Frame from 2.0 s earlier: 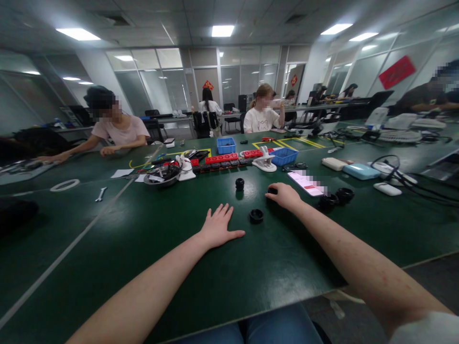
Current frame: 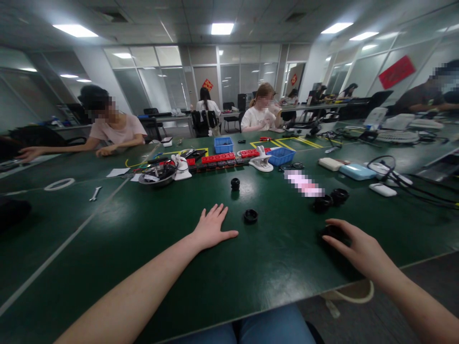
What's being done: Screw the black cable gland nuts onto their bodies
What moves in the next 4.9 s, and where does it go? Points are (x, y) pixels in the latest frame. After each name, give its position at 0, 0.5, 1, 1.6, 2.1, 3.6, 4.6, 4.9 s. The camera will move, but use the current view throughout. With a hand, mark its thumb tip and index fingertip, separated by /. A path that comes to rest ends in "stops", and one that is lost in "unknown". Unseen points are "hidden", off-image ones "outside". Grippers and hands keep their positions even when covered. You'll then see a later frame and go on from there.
black threaded gland ring: (333, 234) (340, 223) stops
black cable gland nut: (250, 217) (250, 217) (250, 217) (246, 214) (243, 211) hidden (373, 226) (377, 208)
right hand: (325, 236)/(324, 223) (332, 224)/(334, 214) unknown

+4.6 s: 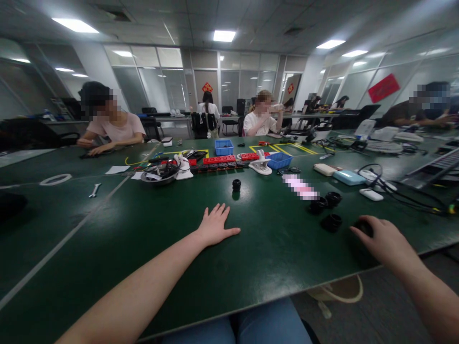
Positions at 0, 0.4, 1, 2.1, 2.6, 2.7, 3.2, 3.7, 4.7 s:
black cable gland nut: (363, 227) (368, 211) (357, 217) (336, 219) stops
black cable gland body with domed cap: (237, 185) (237, 185) (237, 185) (237, 185) (237, 185) (237, 185) (233, 187) (230, 197) hidden
right hand: (350, 227)/(356, 221) (352, 208)/(379, 202) (345, 215)/(361, 206) (326, 214)/(329, 203) (235, 181)/(239, 173) (230, 176)/(236, 171) (231, 186)/(233, 183) (229, 198)/(231, 193) (229, 232)/(228, 230)

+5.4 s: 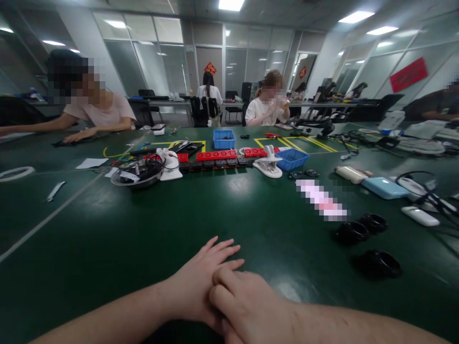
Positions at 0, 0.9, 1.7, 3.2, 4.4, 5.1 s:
left hand: (225, 326)/(245, 264) (227, 279)/(234, 256) (226, 283)/(232, 257) (231, 285)/(229, 265) stops
right hand: (221, 329)/(215, 310) (225, 274)/(216, 260) (221, 283)/(217, 259) (242, 271)/(249, 279) (227, 281)/(221, 251) (238, 281)/(222, 280)

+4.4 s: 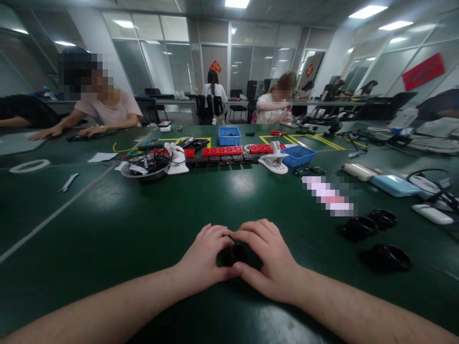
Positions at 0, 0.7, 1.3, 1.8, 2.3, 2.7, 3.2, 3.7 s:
right hand: (236, 265)/(230, 238) (246, 266)/(230, 265) (233, 258)/(235, 245) (243, 263)/(230, 257) (247, 269)/(227, 267) (231, 263)/(234, 247) (246, 269)/(232, 272) (238, 260)/(229, 244)

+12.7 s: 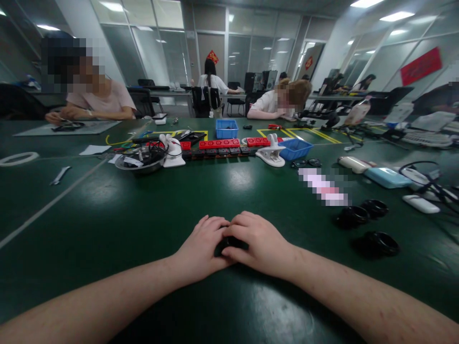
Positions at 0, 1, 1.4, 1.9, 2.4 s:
black cable gland body with domed cap: (227, 245) (226, 243) (224, 248) (234, 238) (231, 240)
right hand: (225, 252)/(224, 240) (228, 248)/(225, 236) (235, 255)/(220, 245) (212, 297)/(200, 257) (218, 295)/(220, 278)

